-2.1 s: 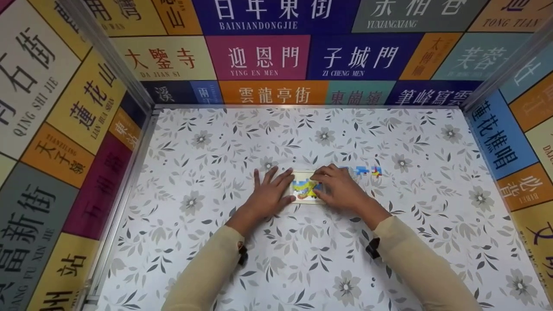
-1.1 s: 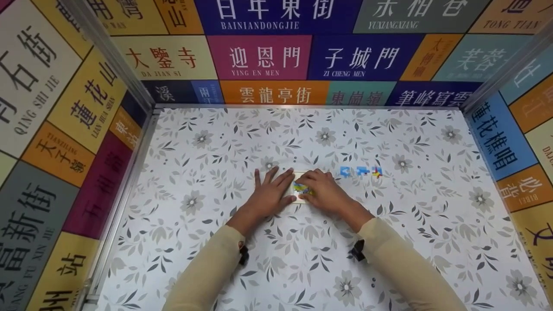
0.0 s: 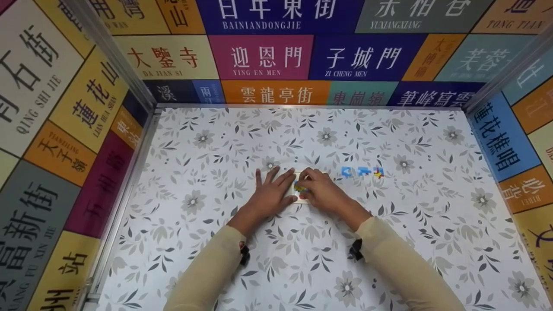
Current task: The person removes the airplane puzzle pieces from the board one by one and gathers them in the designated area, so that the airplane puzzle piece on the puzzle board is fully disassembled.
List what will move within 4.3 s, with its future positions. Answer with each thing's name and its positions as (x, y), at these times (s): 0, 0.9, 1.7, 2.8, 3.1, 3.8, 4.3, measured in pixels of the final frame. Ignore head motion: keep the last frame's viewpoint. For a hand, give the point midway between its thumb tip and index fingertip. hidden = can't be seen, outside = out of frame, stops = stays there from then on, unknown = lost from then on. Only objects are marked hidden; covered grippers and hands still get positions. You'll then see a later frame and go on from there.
blue and yellow-green puzzle piece: (300, 186) (309, 185) (333, 185) (349, 184) stops
right hand: (303, 187) (313, 184) (337, 182) (354, 181) (356, 182) (352, 182) (349, 183)

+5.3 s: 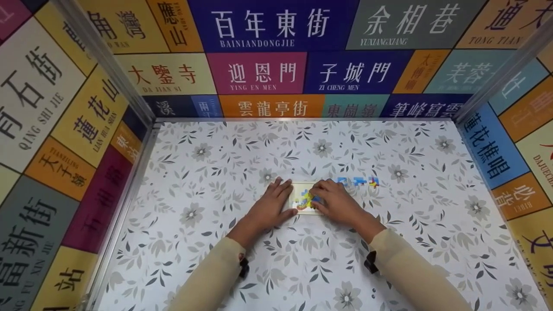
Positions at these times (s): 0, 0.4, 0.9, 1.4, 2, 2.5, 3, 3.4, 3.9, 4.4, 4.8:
yellow and blue airplane body puzzle piece: (307, 198) (307, 198) (306, 198) (306, 198) (306, 194) (306, 194) (306, 194) (309, 193) (315, 192) (329, 192) (345, 193)
right hand: (315, 194) (309, 195) (307, 195) (307, 195) (307, 197) (307, 197) (307, 197) (309, 198) (316, 197) (329, 197) (344, 197)

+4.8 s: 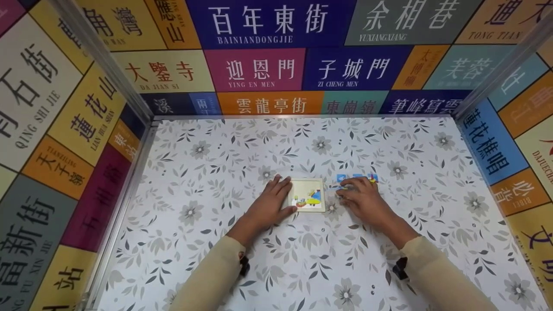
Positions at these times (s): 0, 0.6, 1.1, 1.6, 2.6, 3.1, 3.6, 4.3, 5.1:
yellow and blue airplane body puzzle piece: (344, 190) (357, 192) stops
right hand: (343, 194) (358, 191) (360, 191) (360, 191) (334, 191) (316, 192) stops

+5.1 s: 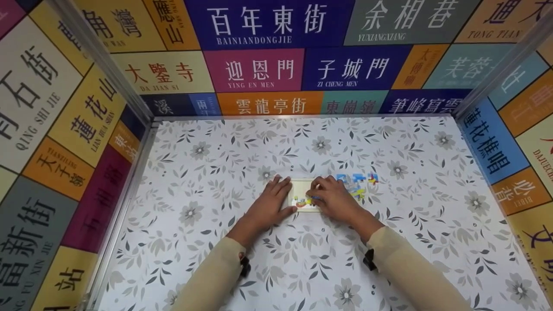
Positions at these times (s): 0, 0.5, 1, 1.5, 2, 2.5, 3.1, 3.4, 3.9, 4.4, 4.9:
blue airplane tail puzzle piece: (315, 196) (315, 196) (315, 195) (315, 195) (319, 194) (329, 192) (345, 192) (357, 193) (372, 194) (377, 194) (377, 195)
right hand: (314, 194) (313, 194) (314, 194) (315, 194) (318, 192) (329, 192) (346, 190) (355, 190) (369, 189) (374, 189) (375, 189)

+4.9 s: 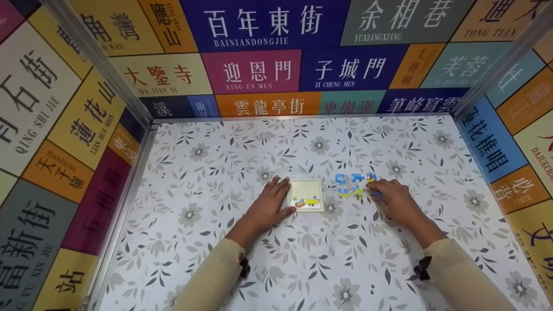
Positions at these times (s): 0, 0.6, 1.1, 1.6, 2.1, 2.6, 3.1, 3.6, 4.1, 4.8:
right hand: (374, 189) (374, 189) (373, 190) (357, 189) (342, 189) (322, 193) (306, 199) (297, 200) stops

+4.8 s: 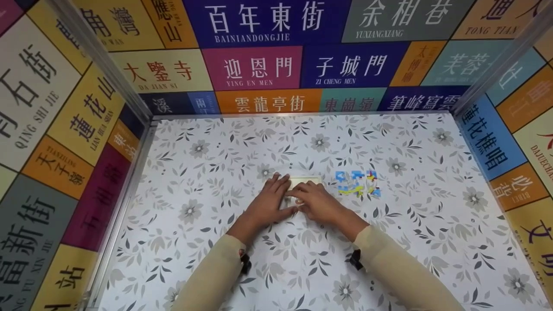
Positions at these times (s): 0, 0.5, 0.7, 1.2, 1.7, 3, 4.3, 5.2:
white and orange corner puzzle piece: (297, 201) (297, 201) (297, 201) (297, 201) (296, 200) (296, 201) (334, 201) (346, 208)
right hand: (295, 197) (296, 197) (296, 198) (296, 199) (298, 201) (299, 197) (337, 196) (347, 203)

